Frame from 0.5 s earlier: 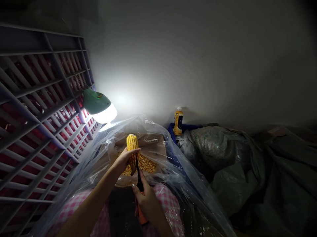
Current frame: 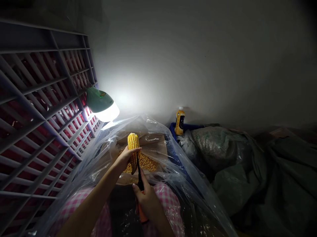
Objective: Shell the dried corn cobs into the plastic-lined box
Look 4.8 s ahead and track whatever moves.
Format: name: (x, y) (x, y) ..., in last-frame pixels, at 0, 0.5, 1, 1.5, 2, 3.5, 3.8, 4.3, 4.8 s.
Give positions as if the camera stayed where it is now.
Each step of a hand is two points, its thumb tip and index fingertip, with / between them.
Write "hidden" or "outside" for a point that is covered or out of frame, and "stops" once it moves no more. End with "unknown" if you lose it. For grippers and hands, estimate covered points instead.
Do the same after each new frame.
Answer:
left hand: (142, 148)/(136, 146) (142, 148)/(137, 146) (142, 149)/(137, 146) (142, 148)/(137, 146) (142, 148)/(137, 146) (136, 142)/(138, 146) (129, 142)/(136, 146) (128, 138)/(134, 141) (126, 136)/(134, 140)

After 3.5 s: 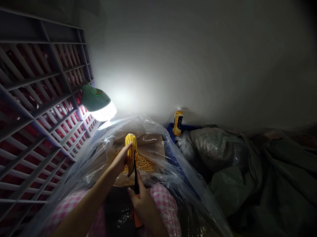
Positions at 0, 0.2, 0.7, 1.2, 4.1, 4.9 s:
orange-handled screwdriver: (137, 188) (136, 188) (137, 188) (137, 187) (143, 174) (143, 184)
left hand: (133, 142)/(135, 146) (127, 142)/(134, 146) (125, 138)/(132, 141) (123, 136)/(132, 140) (121, 141)/(131, 145) (124, 139)/(132, 142)

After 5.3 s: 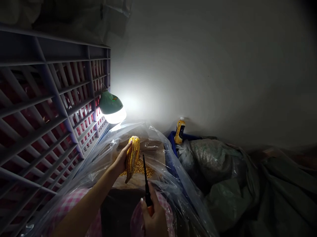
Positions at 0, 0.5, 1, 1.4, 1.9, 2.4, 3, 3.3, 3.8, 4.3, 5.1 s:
orange-handled screwdriver: (148, 195) (154, 197) (158, 198) (158, 198) (157, 199) stops
left hand: (133, 142)/(139, 147) (135, 146)/(140, 152) (138, 150)/(142, 153) (136, 150)/(141, 151) (135, 152)/(141, 152) (133, 151)/(139, 151) (135, 151)/(139, 153) (135, 151)/(139, 153) (136, 152)/(140, 154) (138, 153)/(142, 155) (139, 151)/(141, 152)
right hand: (142, 199)/(147, 184) (151, 202)/(154, 185) (155, 204)/(158, 185) (155, 204)/(158, 185) (154, 205)/(158, 188) (152, 204)/(158, 187) stops

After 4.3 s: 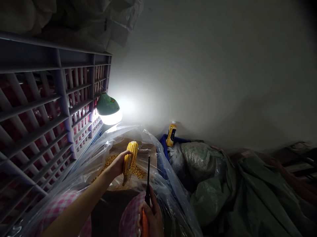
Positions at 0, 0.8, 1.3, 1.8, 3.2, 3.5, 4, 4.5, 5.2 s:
orange-handled screwdriver: (148, 196) (148, 196) (147, 196) (147, 196) (136, 191) (136, 191) (133, 187) (135, 183) (137, 181)
left hand: (133, 153)/(136, 156) (134, 152)/(135, 153) (134, 154)/(135, 155) (130, 147)/(137, 152) (128, 146)/(133, 152) (129, 146)/(134, 153) (127, 147)/(129, 154) unknown
right hand: (144, 200)/(147, 186) (145, 201)/(148, 186) (144, 200)/(149, 187) (143, 200)/(147, 187) (132, 191)/(135, 181) (134, 193)/(136, 181) (132, 181)/(131, 176) (135, 179)/(132, 176) (135, 181)/(136, 170)

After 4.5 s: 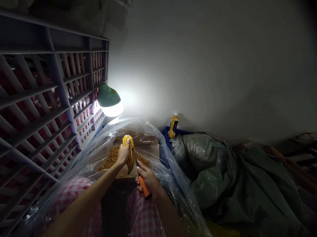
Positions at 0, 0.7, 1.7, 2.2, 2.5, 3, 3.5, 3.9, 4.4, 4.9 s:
orange-handled screwdriver: (139, 171) (141, 169) (137, 168) (141, 170) (138, 169) (141, 171) (141, 170) (138, 176) (139, 180) (138, 185)
right hand: (138, 168)/(135, 164) (138, 169)/(139, 159) (138, 163)/(130, 167) (138, 169)/(138, 160) (138, 164)/(131, 168) (145, 163)/(139, 179) (139, 166)/(140, 161) (139, 171)/(135, 171) (136, 183)/(138, 171) (135, 188)/(130, 189)

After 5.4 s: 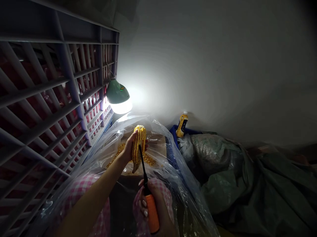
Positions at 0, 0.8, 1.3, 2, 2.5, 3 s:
orange-handled screwdriver: (146, 184) (149, 189) (145, 180) (144, 182) (144, 194) (144, 188)
right hand: (151, 182)/(140, 186) (144, 195)/(144, 190) (143, 184)/(146, 168) (143, 194)/(143, 175) (139, 197)/(140, 187) (150, 186)/(138, 192)

